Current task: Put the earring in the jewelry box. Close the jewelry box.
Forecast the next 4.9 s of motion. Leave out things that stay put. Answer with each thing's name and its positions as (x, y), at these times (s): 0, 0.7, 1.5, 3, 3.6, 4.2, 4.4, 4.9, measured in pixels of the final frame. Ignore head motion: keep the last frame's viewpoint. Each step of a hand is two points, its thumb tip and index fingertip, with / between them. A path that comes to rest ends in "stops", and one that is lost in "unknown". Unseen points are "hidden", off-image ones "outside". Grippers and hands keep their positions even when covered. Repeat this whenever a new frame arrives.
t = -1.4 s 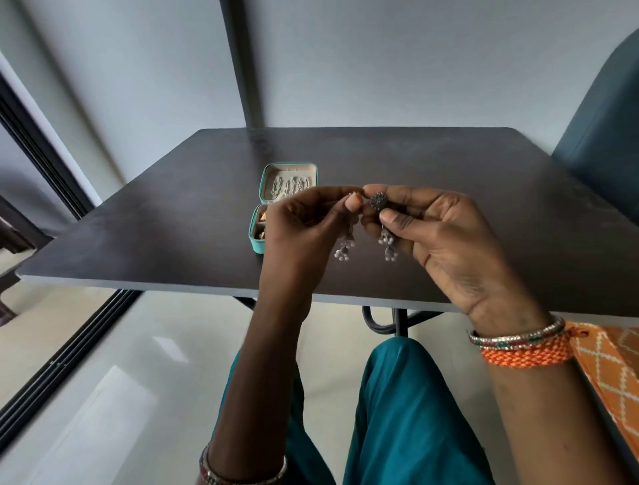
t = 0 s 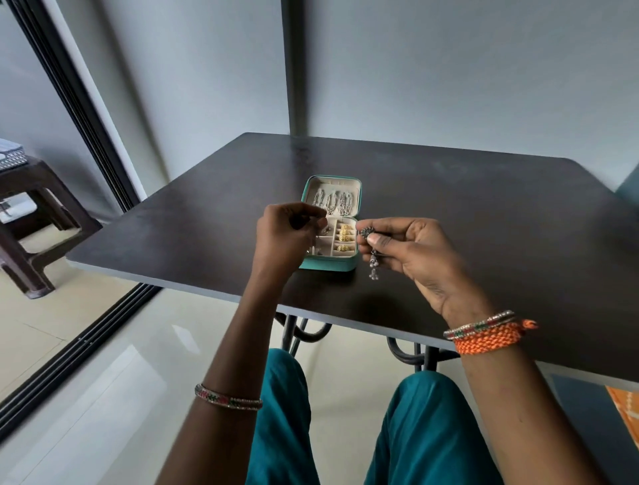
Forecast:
silver dangling earring: (371, 253) (332, 224) (325, 247) hidden hidden hidden hidden hidden
turquoise jewelry box: (332, 224) (332, 224) (332, 224) (324, 238) stops
left hand: (324, 222)/(328, 214) (304, 228)/(313, 222) (290, 237)/(299, 231) (293, 221)/(305, 217) (276, 259)/(285, 253) (321, 271)/(332, 266) (284, 219)/(281, 219) (307, 227)/(300, 228)
right hand: (369, 241)/(359, 227) (333, 214)/(326, 207) (330, 223)/(338, 222) (322, 236)/(340, 219) (319, 235)/(345, 217) (337, 232)/(348, 217) (330, 258)/(372, 240) (361, 263)/(364, 260)

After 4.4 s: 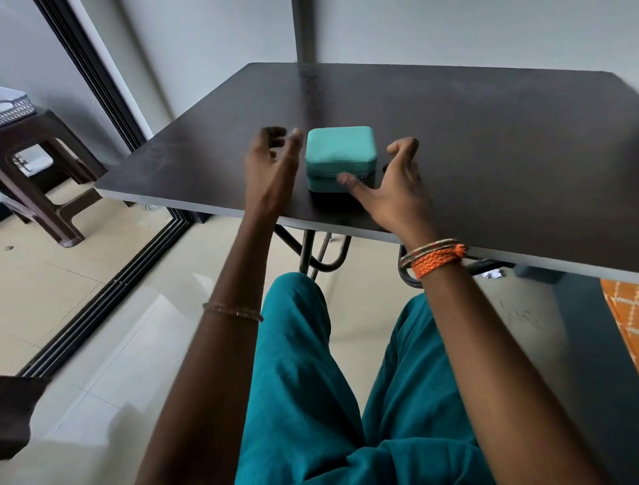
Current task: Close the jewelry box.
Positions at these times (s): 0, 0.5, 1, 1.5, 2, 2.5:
left hand: (298, 133)/(295, 138) (321, 145)/(313, 151) (320, 146)/(314, 149) (323, 148)/(320, 146) (321, 148)/(322, 147) (312, 132)/(325, 148)
right hand: (345, 174)/(386, 157) (375, 179)/(378, 177) (380, 174)/(384, 185) (379, 134)/(383, 142) (374, 141)/(367, 132) (360, 160)/(365, 145)

